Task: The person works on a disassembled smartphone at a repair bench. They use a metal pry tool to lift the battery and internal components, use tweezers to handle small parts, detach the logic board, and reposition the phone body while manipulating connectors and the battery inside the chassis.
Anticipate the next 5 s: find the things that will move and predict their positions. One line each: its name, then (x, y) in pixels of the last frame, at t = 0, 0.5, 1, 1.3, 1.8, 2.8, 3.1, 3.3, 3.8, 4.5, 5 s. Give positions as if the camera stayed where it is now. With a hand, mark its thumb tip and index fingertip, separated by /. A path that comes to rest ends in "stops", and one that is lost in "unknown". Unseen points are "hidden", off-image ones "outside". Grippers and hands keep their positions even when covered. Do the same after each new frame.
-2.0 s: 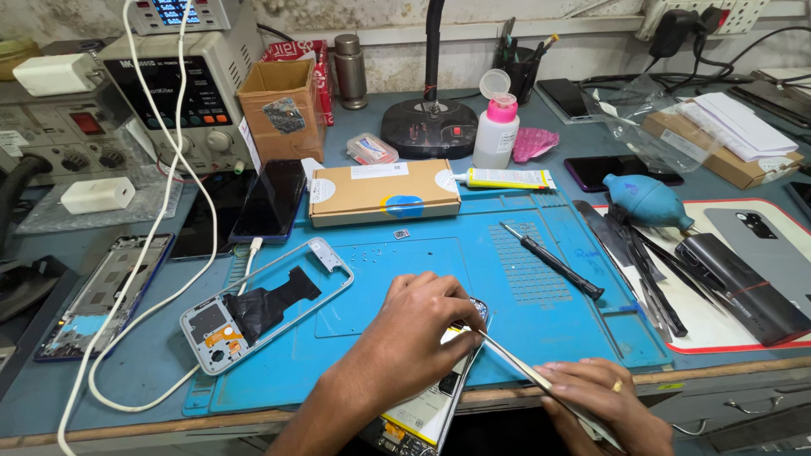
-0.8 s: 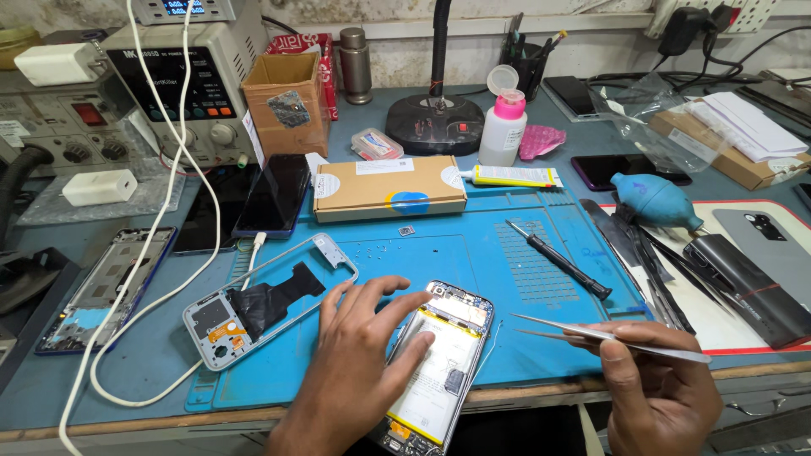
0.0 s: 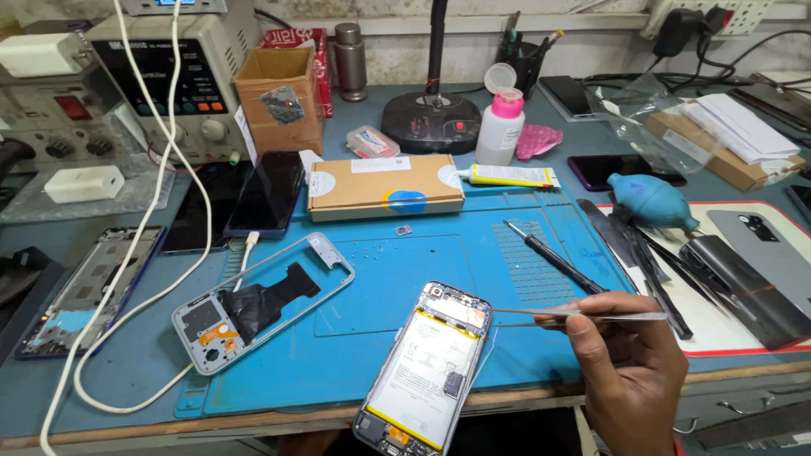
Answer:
metal tweezers: (580, 317) (568, 313) (513, 344) (536, 383) (517, 383) (519, 377) (524, 380) (525, 381) (557, 382) stops
left hand: (384, 414)/(378, 374) (392, 431)/(383, 391) (397, 422)/(386, 379) (397, 421)/(386, 378) (404, 394)/(397, 344) (445, 318)/(467, 283) (454, 322)/(470, 288) (458, 323)/(470, 291) (463, 325)/(466, 302) (461, 325)/(467, 302) (460, 328)/(477, 294)
right hand: (576, 319)/(584, 305) (558, 316)/(563, 300) (515, 356)/(531, 347) (520, 387)/(526, 381) (520, 414)/(510, 397) (528, 415)/(521, 396) (530, 420)/(524, 400) (532, 419)/(529, 399) (556, 392)/(559, 370) (547, 378)/(553, 360) (555, 380)/(552, 365)

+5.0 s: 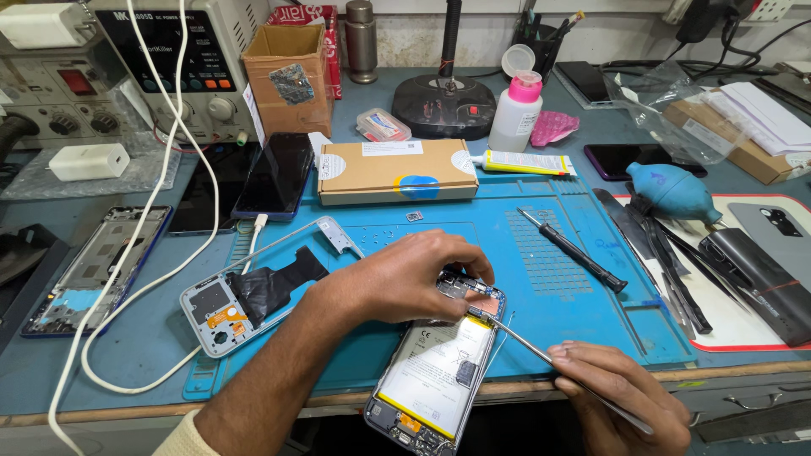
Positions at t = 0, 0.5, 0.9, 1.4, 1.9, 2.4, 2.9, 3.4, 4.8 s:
metal tweezers: (566, 372) (566, 376) (566, 378) (559, 379) (566, 372) (562, 378) (651, 369) (527, 301) (529, 314)
left hand: (468, 317)/(485, 284) (472, 313)/(480, 290) (468, 314)/(474, 289) (469, 315)/(473, 289) (473, 317)/(473, 289) (466, 315)/(472, 289) (458, 316)/(497, 243) (470, 316)/(507, 206) (428, 294)/(458, 238)
right hand: (562, 372)/(560, 356) (559, 375)/(560, 356) (557, 377)/(559, 356) (550, 379)/(552, 362) (559, 370)/(563, 354) (552, 377)/(558, 358) (663, 378)/(633, 357) (498, 329)/(502, 295) (500, 316)/(493, 296)

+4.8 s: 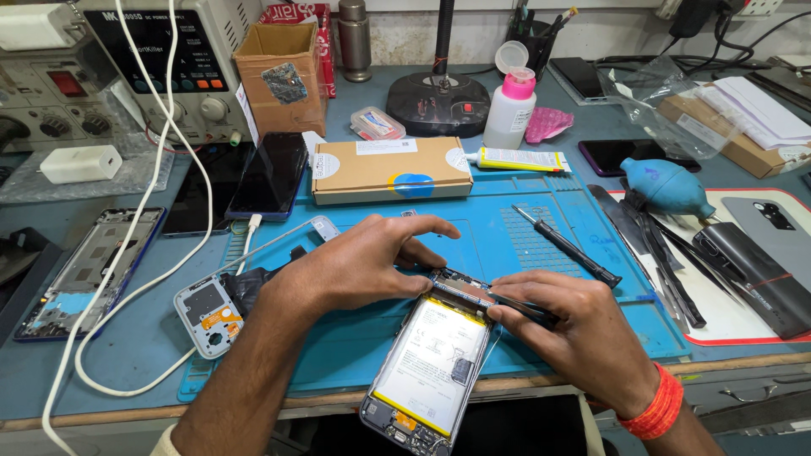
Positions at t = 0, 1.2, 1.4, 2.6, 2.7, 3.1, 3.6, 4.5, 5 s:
metal tweezers: (526, 310) (528, 300) (529, 297) (534, 288) (534, 289) (533, 285) (533, 277) (556, 255) (557, 255)
logic board with copper shield: (463, 290) (466, 282) (468, 280) (471, 272) (471, 272) (471, 270) (474, 266) (492, 246) (491, 244)
left hand: (424, 293)/(454, 236) (432, 275)/(452, 245) (434, 271)/(452, 247) (443, 263)/(448, 256) (441, 263)/(447, 257) (442, 261)/(447, 257) (442, 259)/(454, 253) (439, 262)/(455, 229) (443, 261)/(454, 237)
right hand: (497, 314)/(489, 293) (503, 302)/(496, 289) (505, 301)/(501, 287) (506, 287)/(509, 280) (507, 287)/(510, 280) (506, 283)/(509, 274) (508, 278)/(512, 265) (531, 247)/(540, 261) (531, 245)/(543, 267)

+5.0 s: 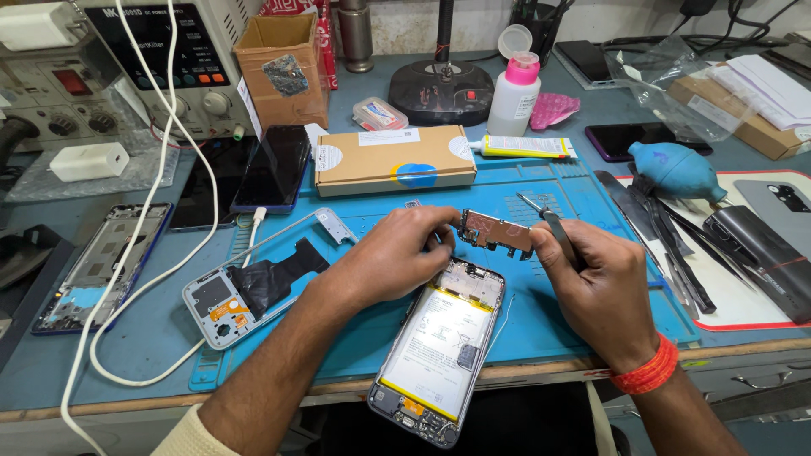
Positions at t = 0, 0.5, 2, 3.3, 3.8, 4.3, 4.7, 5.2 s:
metal tweezers: (564, 243) (582, 242) (581, 240) (573, 219) (608, 220) (601, 217) (555, 279) (525, 331)
logic board with copper shield: (497, 233) (507, 227) (506, 227) (502, 231) (488, 199) (506, 204) stops
left hand: (448, 251)/(459, 227) (464, 277)/(463, 269) (463, 277)/(465, 269) (471, 260)/(489, 188) (467, 224)/(469, 168) (494, 229)/(484, 180) (437, 237)/(416, 187) (403, 330)/(378, 269)
right hand: (536, 233)/(549, 255) (550, 227)/(549, 228) (549, 227)/(547, 225) (544, 223)/(530, 243) (574, 216)/(558, 214) (567, 217)/(554, 215) (539, 297)/(527, 291) (504, 346)/(494, 276)

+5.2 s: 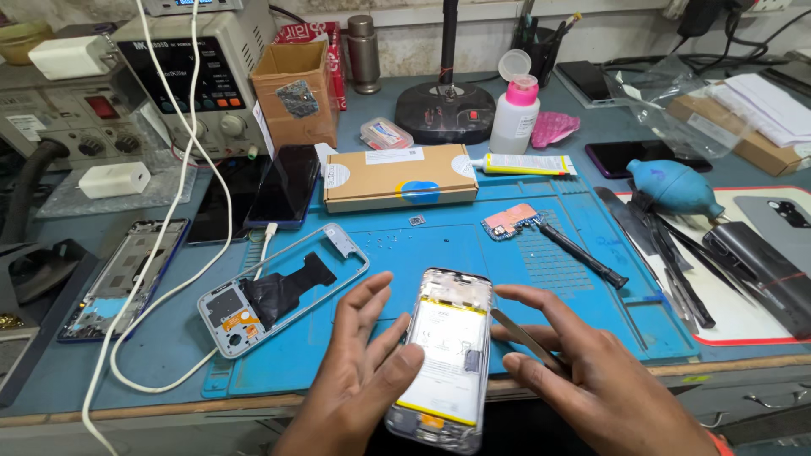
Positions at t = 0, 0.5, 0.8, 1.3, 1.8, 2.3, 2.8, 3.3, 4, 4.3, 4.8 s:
metal tweezers: (528, 345) (504, 275) (495, 254) (522, 191) (495, 193) (506, 185) (527, 165) (507, 159) (504, 175) (500, 178) (517, 165)
opened phone body with white battery: (442, 357) (476, 334) (496, 316) (504, 312) stops
tiny square phone part: (417, 220) (417, 220) (417, 220) (417, 220) (433, 215) (448, 210) (460, 206) (460, 201) (471, 207) (470, 209) hidden
left hand: (407, 342)/(384, 282) (471, 379)/(408, 305) (583, 402)/(497, 305) (554, 351)/(526, 289) (439, 234)/(438, 228) (444, 242)/(441, 237) (454, 213)/(456, 220) (457, 203)/(458, 215) (465, 209)/(469, 218) (464, 212)/(467, 220) (476, 257)/(476, 248)
right hand: (508, 359)/(497, 290) (479, 311)/(468, 251) (482, 286)/(466, 247) (516, 203)/(508, 224) (480, 200)/(483, 196) (486, 202)/(490, 193) (518, 167)/(512, 165) (494, 183)/(489, 194) (481, 205)/(476, 210) (479, 210)/(474, 214) (494, 188)/(491, 196)

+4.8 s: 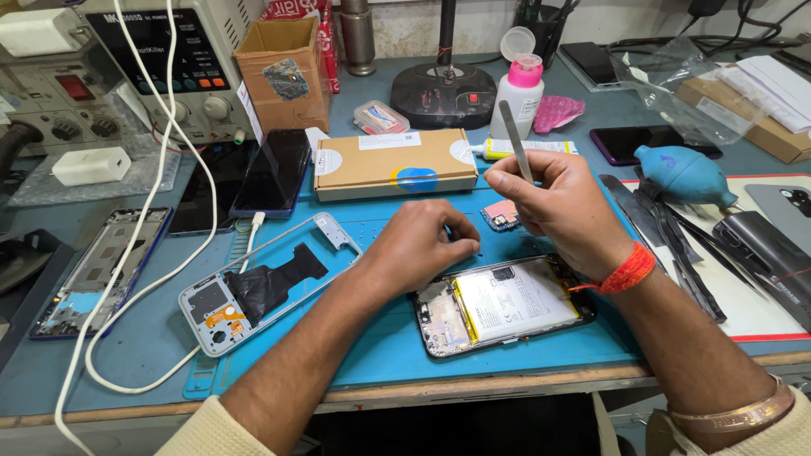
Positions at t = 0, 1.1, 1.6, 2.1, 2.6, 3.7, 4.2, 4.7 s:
metal tweezers: (518, 152) (520, 163) (525, 158) (517, 164) (520, 157) (531, 156) (549, 150) (557, 140)
tiny square phone part: hidden (473, 188) (478, 188) (472, 192) (479, 195) (481, 190) (466, 176) (454, 164)
left hand: (474, 248)/(474, 239) (462, 190)/(470, 206) (468, 199)/(476, 200) (467, 200)/(472, 198) (473, 205)/(475, 197) (472, 200)/(478, 193) (454, 179)/(467, 184) (440, 169)/(454, 175)
right hand: (494, 176)/(490, 185) (483, 198)/(478, 194) (488, 194)/(484, 191) (484, 197)/(473, 195) (487, 197)/(480, 197) (488, 192)/(491, 188) (544, 137)/(500, 178) (550, 139)/(536, 135)

